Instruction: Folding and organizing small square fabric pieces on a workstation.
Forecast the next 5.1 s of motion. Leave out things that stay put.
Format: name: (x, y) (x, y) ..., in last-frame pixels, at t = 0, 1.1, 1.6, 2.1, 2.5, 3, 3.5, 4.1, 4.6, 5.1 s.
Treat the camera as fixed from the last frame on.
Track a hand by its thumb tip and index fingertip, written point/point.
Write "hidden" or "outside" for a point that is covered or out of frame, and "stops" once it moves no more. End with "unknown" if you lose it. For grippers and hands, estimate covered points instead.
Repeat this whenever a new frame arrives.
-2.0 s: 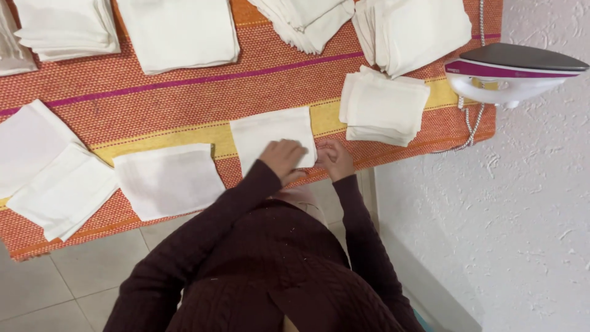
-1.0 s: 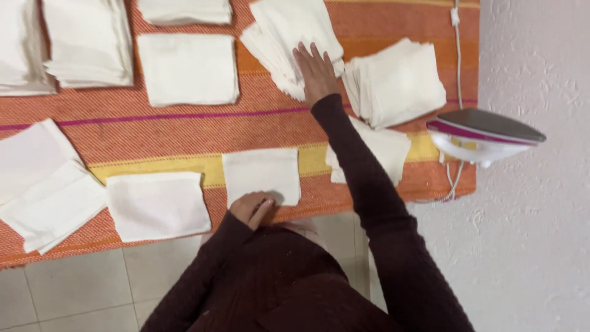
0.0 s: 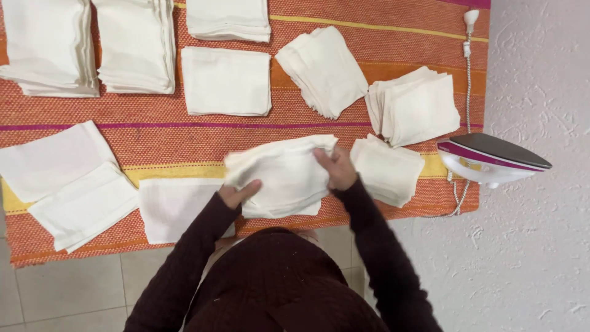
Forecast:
stack of cream fabric squares: (281, 172) (193, 163) (196, 164) (196, 164) (196, 164) (196, 164) (196, 164) (192, 166) (172, 151) (120, 169)
small white fabric square: hidden (195, 167) (165, 141) (248, 202) (286, 193) stops
larger white fabric piece: (175, 208) (175, 208) (175, 208) (175, 208) (175, 208) (175, 208) (175, 208) (175, 208) (175, 208) (188, 215)
left hand: (262, 184)/(256, 171) (227, 185)/(225, 171) (160, 169)/(163, 164) (233, 208)/(220, 186) (260, 196)/(260, 179) (258, 200)/(259, 187) (221, 189)/(224, 182) (202, 179)/(201, 174) (167, 157)/(169, 161) (60, 168)/(105, 139)
right hand: (312, 159)/(307, 149) (238, 183)/(244, 156) (233, 198)/(231, 186) (268, 200)/(264, 191) (309, 201)/(313, 178) (318, 198)/(329, 175) (287, 186)/(287, 170) (236, 187)/(243, 168) (236, 178)/(240, 160) (209, 218)/(218, 203)

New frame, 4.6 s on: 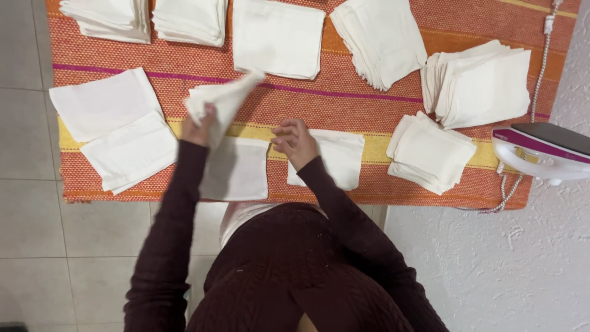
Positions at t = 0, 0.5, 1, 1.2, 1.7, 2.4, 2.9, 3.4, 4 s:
stack of cream fabric squares: (219, 103) (186, 101) (217, 124) (209, 130) (261, 124) stops
larger white fabric piece: (230, 170) (226, 173) (345, 164) (341, 154) (203, 135) (220, 114) stops
small white fabric square: (387, 40) (387, 40) (387, 40) (387, 40) (387, 40) (387, 40) (393, 30) (311, 117) (303, 171)
left hand: (211, 112)/(211, 117) (121, 100)/(161, 79) (174, 127)/(204, 102) (177, 154)/(194, 133) (229, 190)/(228, 179) (251, 177)/(252, 162) (328, 122)/(330, 100) (279, 85)/(320, 92) (291, 157)/(299, 164)
right hand: (277, 141)/(283, 123) (244, 178)/(253, 166) (348, 165)/(353, 148) (342, 164)/(348, 143) (241, 140)/(238, 122) (407, 50)/(424, 40) (416, 36)/(426, 28) (326, 149)/(311, 133) (344, 196)/(337, 182)

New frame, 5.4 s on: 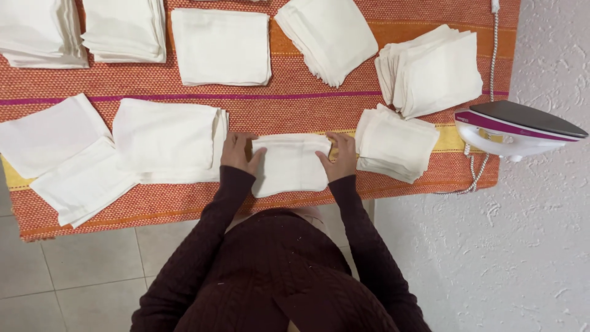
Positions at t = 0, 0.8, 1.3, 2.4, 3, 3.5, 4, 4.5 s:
small white fabric square: (290, 167) (295, 189) (289, 174) (298, 178) (293, 177) (293, 176) (293, 172) (287, 176)
left hand: (265, 152)/(255, 140) (262, 184)/(253, 179) (263, 158)/(250, 146) (263, 180)/(265, 177) (273, 171)/(272, 167) (299, 153)/(295, 150) (299, 179)/(306, 170) (273, 166)/(271, 149)
right hand: (314, 153)/(328, 133) (328, 180)/(330, 170) (318, 150)/(320, 149) (330, 174)/(330, 170) (327, 168)/(320, 168) (301, 177)/(303, 169) (297, 180)/(307, 154) (303, 175)/(311, 154)

